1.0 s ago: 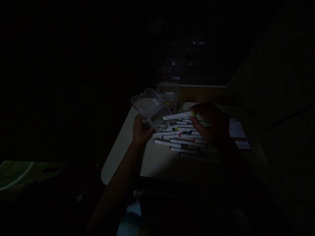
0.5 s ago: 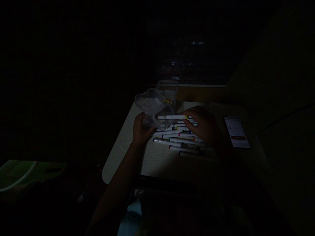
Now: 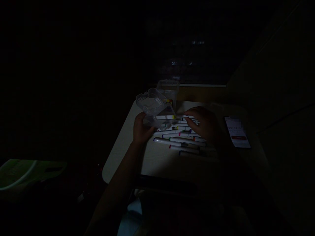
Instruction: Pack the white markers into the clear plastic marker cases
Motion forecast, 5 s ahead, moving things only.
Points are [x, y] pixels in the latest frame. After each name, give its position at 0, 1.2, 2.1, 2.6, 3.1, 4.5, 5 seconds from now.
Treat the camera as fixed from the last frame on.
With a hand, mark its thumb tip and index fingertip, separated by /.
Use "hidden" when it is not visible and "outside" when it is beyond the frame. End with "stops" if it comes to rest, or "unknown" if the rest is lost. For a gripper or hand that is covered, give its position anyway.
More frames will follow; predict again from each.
white marker with black cap: [191, 120] [191, 120] [190, 119] [207, 109] [201, 113] [173, 122] [170, 121]
right hand: [186, 118]/[183, 116] [195, 124]/[191, 120] [193, 121]/[191, 119] [205, 110]/[211, 85] [217, 108]/[231, 90] [182, 123]/[177, 123] [182, 124]/[176, 122]

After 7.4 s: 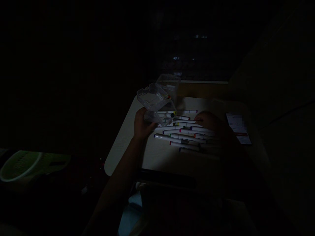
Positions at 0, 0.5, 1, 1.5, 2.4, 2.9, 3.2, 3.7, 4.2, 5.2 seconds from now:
white marker with green cap: [187, 121] [187, 122] [186, 122] [188, 121] hidden hidden hidden [179, 117] [174, 118] [163, 118]

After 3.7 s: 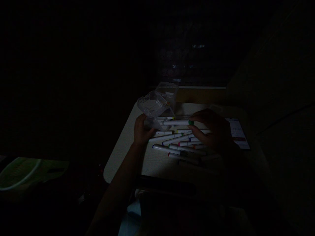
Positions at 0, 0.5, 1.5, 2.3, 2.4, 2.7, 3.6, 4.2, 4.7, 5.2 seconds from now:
white marker with green cap: [178, 123] [173, 124] [163, 123] [163, 123] [163, 123] [163, 124] [163, 123] [162, 124] hidden hidden
white marker with red cap: [180, 123] [180, 123] [180, 123] [180, 124] [182, 123] [187, 119] [195, 120] [184, 124] [179, 123] [171, 126]
right hand: [190, 124]/[187, 122] [184, 126]/[182, 123] [198, 118]/[195, 119] [187, 125]/[187, 126] [189, 125]/[188, 126] [198, 117]/[196, 116] [217, 116]/[214, 111] [201, 123]/[199, 120] [192, 123]/[191, 124] [184, 128]/[181, 129]

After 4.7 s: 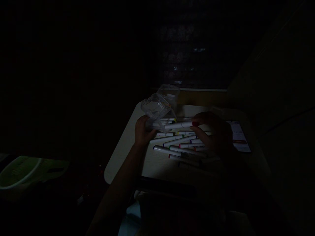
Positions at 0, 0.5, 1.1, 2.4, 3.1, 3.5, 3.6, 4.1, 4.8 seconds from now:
white marker with red cap: [181, 125] [172, 128] [160, 128] stops
white marker with yellow-green cap: [187, 133] [187, 133] [187, 133] [187, 133] [188, 127] [198, 123] [198, 122] [197, 118] hidden
right hand: [193, 125]/[192, 126] [185, 130]/[182, 131] [186, 130]/[181, 131] [193, 131]/[189, 130] [190, 130]/[182, 125] [197, 121]/[191, 109] [198, 120]/[194, 109] [212, 115]/[212, 104] [195, 120]/[192, 114]

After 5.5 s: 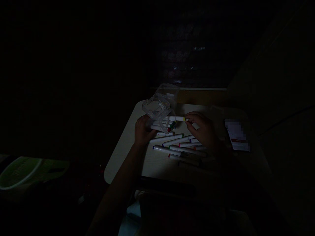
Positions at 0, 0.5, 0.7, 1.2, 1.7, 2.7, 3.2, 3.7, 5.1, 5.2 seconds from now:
white marker with yellow-green cap: [176, 119] [168, 118] [168, 118] [168, 118] [168, 118] [168, 118] [168, 118] [168, 117] hidden hidden
white marker with blue cap: [179, 140] [179, 140] [179, 140] [179, 140] [181, 135] [193, 127] [199, 124] [197, 116] [178, 121] [177, 122]
right hand: [188, 122]/[183, 120] [190, 122]/[185, 120] [192, 131]/[188, 129] [193, 137]/[191, 137] [195, 128]/[192, 128] [204, 119]/[200, 117] [215, 117]/[210, 113] [219, 113]/[215, 108] [187, 124]/[183, 123] [188, 124]/[183, 123]

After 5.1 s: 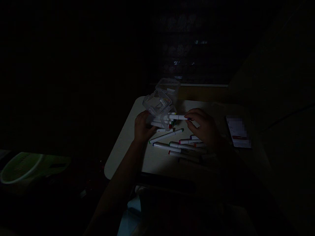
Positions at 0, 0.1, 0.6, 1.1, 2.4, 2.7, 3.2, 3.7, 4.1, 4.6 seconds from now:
white marker with blue cap: [179, 117] [178, 118] [168, 117] stops
white marker with purple cap: [198, 137] [198, 137] [198, 137] [199, 137] [210, 119] hidden hidden hidden [182, 117] [177, 119]
right hand: [188, 120]/[184, 120] [188, 120]/[184, 119] [190, 126]/[188, 125] [192, 140]/[188, 137] [204, 118]/[199, 118] unknown

